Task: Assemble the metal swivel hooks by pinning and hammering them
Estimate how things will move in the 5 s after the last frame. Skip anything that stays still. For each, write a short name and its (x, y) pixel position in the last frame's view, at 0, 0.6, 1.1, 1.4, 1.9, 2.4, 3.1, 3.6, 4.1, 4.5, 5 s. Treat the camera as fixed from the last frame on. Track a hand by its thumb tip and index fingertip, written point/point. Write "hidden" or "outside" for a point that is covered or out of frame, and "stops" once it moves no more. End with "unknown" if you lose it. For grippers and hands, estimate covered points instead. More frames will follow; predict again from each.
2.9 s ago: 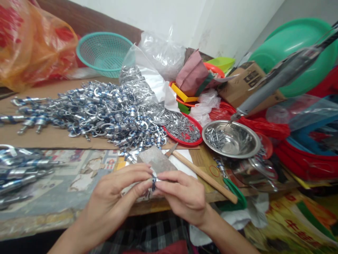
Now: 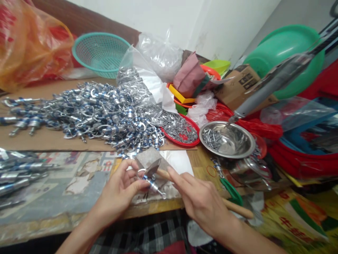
wooden-handled hammer: (189, 186) (190, 169) (191, 167) stops
silver swivel hook with blue bands: (149, 181) (151, 183) (153, 181) (154, 181) (151, 184) (154, 186) (150, 191) (151, 194) (153, 186) stops
left hand: (151, 180)/(138, 172) (151, 183)/(150, 179) (147, 180)/(152, 181) (152, 181)/(153, 168) (150, 187)/(158, 183) (150, 182)/(152, 186) (148, 183)/(150, 189) (147, 184)/(151, 191) (156, 179)/(149, 162) (154, 180)/(146, 161) (153, 180)/(146, 162)
right hand: (185, 184)/(169, 167) (180, 160)/(176, 156) (183, 133)/(178, 131) (160, 162)/(158, 160) (154, 185)/(150, 186) (168, 194)/(154, 192) (165, 200)/(149, 195) (161, 197)/(151, 196) (184, 137)/(180, 135) (187, 135)/(182, 133) (183, 135)/(180, 132)

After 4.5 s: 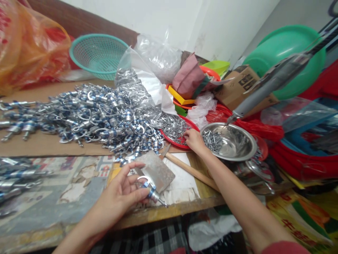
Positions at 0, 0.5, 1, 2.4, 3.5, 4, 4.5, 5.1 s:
right hand: (187, 137)/(182, 136) (183, 137)/(180, 135) (182, 136)/(179, 134) (159, 182)/(153, 188) (181, 164)/(178, 156) (157, 178)/(162, 156) (161, 186)/(151, 190) (167, 194)/(148, 191)

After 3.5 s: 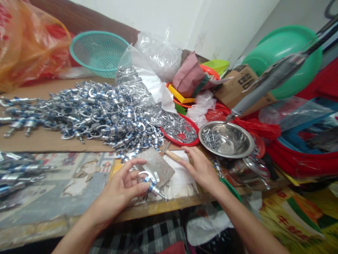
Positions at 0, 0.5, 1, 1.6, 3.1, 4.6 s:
left hand: (153, 182)/(146, 163) (152, 181)/(146, 162) (152, 181)/(147, 162) (151, 183)/(146, 163) (150, 181)/(153, 182) (154, 187)/(161, 179)
right hand: (180, 161)/(177, 152) (157, 173)/(161, 153) (161, 181)/(151, 185) (166, 188)/(148, 186) (176, 158)/(171, 156) (158, 182)/(156, 191)

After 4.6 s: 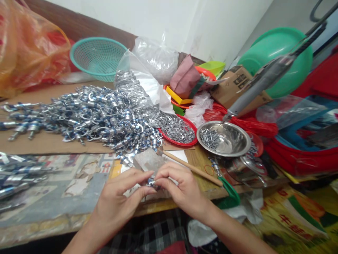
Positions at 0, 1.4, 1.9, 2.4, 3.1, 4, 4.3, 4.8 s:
wooden-handled hammer: (187, 166) (187, 166) (187, 166) (187, 166) (187, 166) (194, 181) (191, 190) (191, 172)
left hand: (152, 185)/(158, 177) (150, 179)/(144, 163) (150, 179)/(144, 160) (149, 179)/(143, 159) stops
right hand: (156, 180)/(154, 188) (182, 139)/(178, 139) (181, 134)/(181, 136) (152, 178)/(146, 181) (156, 162)/(154, 165) (194, 189)/(185, 168) (186, 192)/(172, 172) (185, 169)/(183, 159)

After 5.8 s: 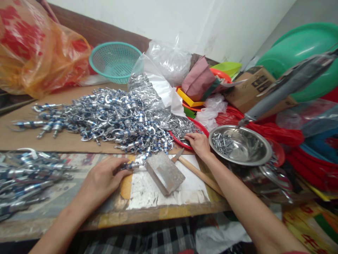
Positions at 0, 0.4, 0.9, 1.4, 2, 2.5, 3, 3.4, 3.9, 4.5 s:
silver swivel hook with blue bands: (131, 166) (161, 179) (161, 183) (162, 185) (160, 193) (160, 193) (162, 189) stops
left hand: (130, 170)/(130, 161) (155, 180)/(157, 180) (159, 185)/(164, 185) (159, 179)/(159, 183) (158, 185)/(161, 191) (157, 183)/(158, 187) (165, 184)/(154, 161) stops
right hand: (185, 137)/(184, 135) (189, 134)/(186, 134) (166, 182)/(168, 175) (173, 201)/(161, 196) (172, 198)/(163, 194) (167, 201)/(160, 192) (195, 144)/(190, 141) (193, 138)/(189, 138) (155, 179)/(154, 181) (194, 173)/(194, 168)

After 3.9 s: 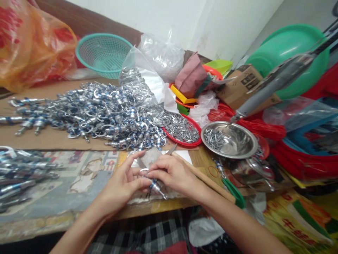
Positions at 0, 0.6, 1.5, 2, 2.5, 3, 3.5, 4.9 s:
left hand: (155, 179)/(145, 154) (154, 177)/(146, 154) (152, 179)/(152, 176) (152, 178)/(157, 178) (155, 180)/(158, 167) (154, 181)/(155, 183) (157, 185)/(150, 165) (153, 179)/(148, 156)
right hand: (146, 174)/(145, 176) (186, 167)/(186, 162) (185, 166)/(182, 159) (182, 134)/(178, 131) (159, 179)/(152, 182) (171, 193)/(158, 187) (160, 188)/(155, 186) (147, 173)/(144, 167)

